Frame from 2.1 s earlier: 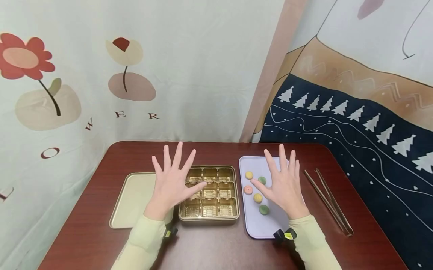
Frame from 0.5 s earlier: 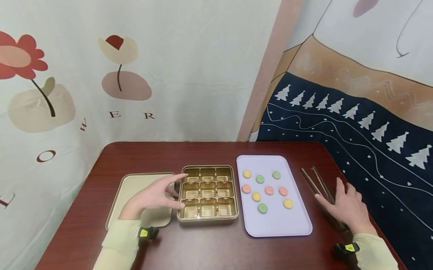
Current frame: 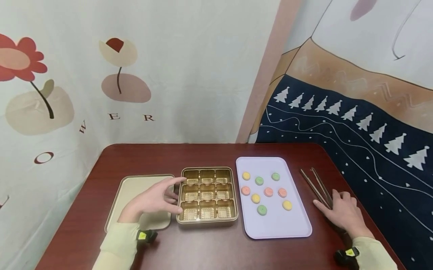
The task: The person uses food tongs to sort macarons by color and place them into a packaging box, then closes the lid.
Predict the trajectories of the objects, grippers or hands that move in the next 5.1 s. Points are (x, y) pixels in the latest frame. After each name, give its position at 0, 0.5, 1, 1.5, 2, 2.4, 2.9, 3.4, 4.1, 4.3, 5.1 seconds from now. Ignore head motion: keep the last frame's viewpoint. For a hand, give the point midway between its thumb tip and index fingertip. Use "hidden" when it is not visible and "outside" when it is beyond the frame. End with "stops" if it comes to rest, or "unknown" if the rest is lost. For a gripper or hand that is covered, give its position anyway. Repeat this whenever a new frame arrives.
metal food tongs: (326, 200) (323, 197) (322, 194) (323, 187) (314, 183) (304, 186) (301, 188) (300, 190) (299, 188) (299, 188) (288, 178)
green macaron: (275, 176) (275, 176) (275, 176) (275, 176) (275, 176) (275, 176) (275, 176) (275, 176) (275, 176) (275, 175) (265, 166)
right hand: (320, 196) (319, 196) (321, 199) (323, 193) (314, 189) (305, 193) (302, 194) (300, 195) (295, 194) (295, 194) (286, 185)

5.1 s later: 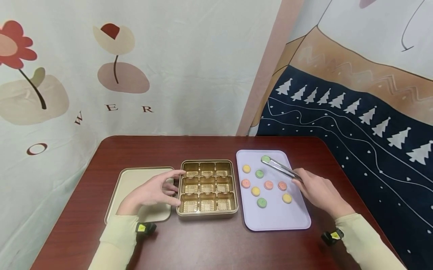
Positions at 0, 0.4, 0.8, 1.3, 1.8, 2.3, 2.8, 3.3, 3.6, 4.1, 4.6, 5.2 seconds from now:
metal food tongs: (293, 175) (272, 176) (249, 185) (227, 196) (222, 200) (221, 200) (223, 201) (243, 191) (256, 187) (271, 186) (282, 184) (287, 184)
green macaron: (266, 160) (244, 164) (219, 178) (197, 194) (191, 202) (189, 205) stops
right hand: (287, 179) (268, 183) (247, 190) (228, 198) (222, 203) (221, 202) (223, 201) (243, 194) (257, 194) (271, 192) (280, 191) (284, 189)

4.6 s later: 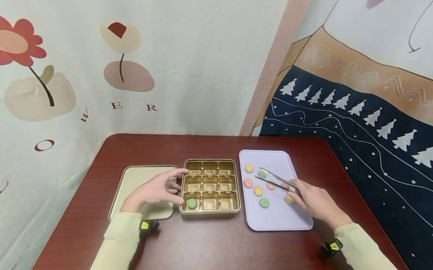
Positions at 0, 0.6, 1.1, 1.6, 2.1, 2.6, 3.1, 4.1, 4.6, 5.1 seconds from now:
metal food tongs: (284, 184) (289, 184) (288, 184) (289, 183) (289, 183) (288, 177) (284, 176) (235, 181) (225, 184) (223, 183)
green macaron: (262, 174) (262, 174) (263, 173) (262, 172) (262, 172) (261, 164) (257, 162) (207, 176) (195, 181) (192, 188)
right hand: (282, 191) (287, 190) (284, 190) (281, 188) (281, 189) (282, 183) (278, 182) (233, 185) (222, 187) (221, 186)

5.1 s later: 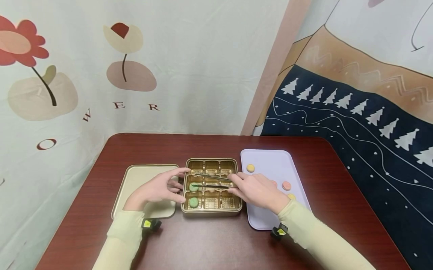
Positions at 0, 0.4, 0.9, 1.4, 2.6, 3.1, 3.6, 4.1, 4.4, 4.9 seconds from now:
metal food tongs: (225, 182) (224, 183) (229, 184) (248, 187) (296, 204) (298, 208) (295, 212) (293, 212) (292, 212) (296, 204)
green macaron: (265, 202) (265, 202) (265, 202) (265, 202) (265, 202) (265, 202) (265, 202) (264, 200) (263, 200) (266, 192)
right hand: (223, 185) (222, 186) (228, 186) (247, 190) (295, 209) (296, 214) (291, 217) (289, 217) (288, 216) (292, 209)

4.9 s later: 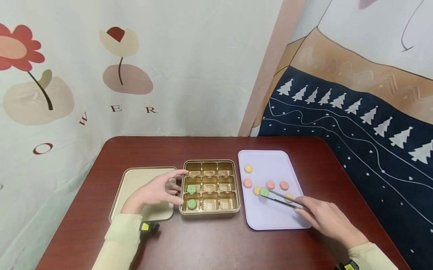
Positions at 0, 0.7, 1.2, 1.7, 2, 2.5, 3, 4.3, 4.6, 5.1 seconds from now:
metal food tongs: (294, 203) (294, 182) (277, 175) (250, 171) (235, 167) (224, 166) (223, 166) (240, 169) (248, 171) (263, 175)
green macaron: (264, 192) (265, 170) (247, 165) (222, 165) (207, 164) (196, 166) (195, 173) stops
right hand: (290, 208) (290, 187) (272, 181) (246, 175) (232, 171) (222, 170) (222, 168) (238, 173) (247, 175) (260, 180)

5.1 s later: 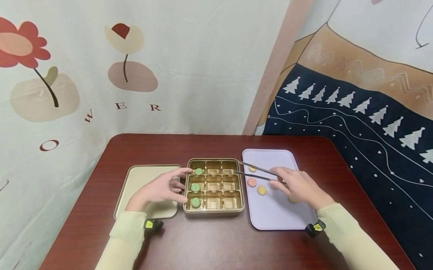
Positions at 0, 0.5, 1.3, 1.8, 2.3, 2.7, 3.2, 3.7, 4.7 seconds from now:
metal food tongs: (268, 175) (280, 181) (282, 186) (282, 187) (281, 186) (281, 185) (281, 186) (282, 183) (280, 177)
pink macaron: (252, 182) (252, 182) (252, 182) (252, 182) (252, 181) (252, 181) (252, 181) (253, 176) (250, 169)
right hand: (265, 180) (277, 186) (280, 191) (278, 191) (276, 190) (276, 190) (275, 191) (278, 188) (275, 182)

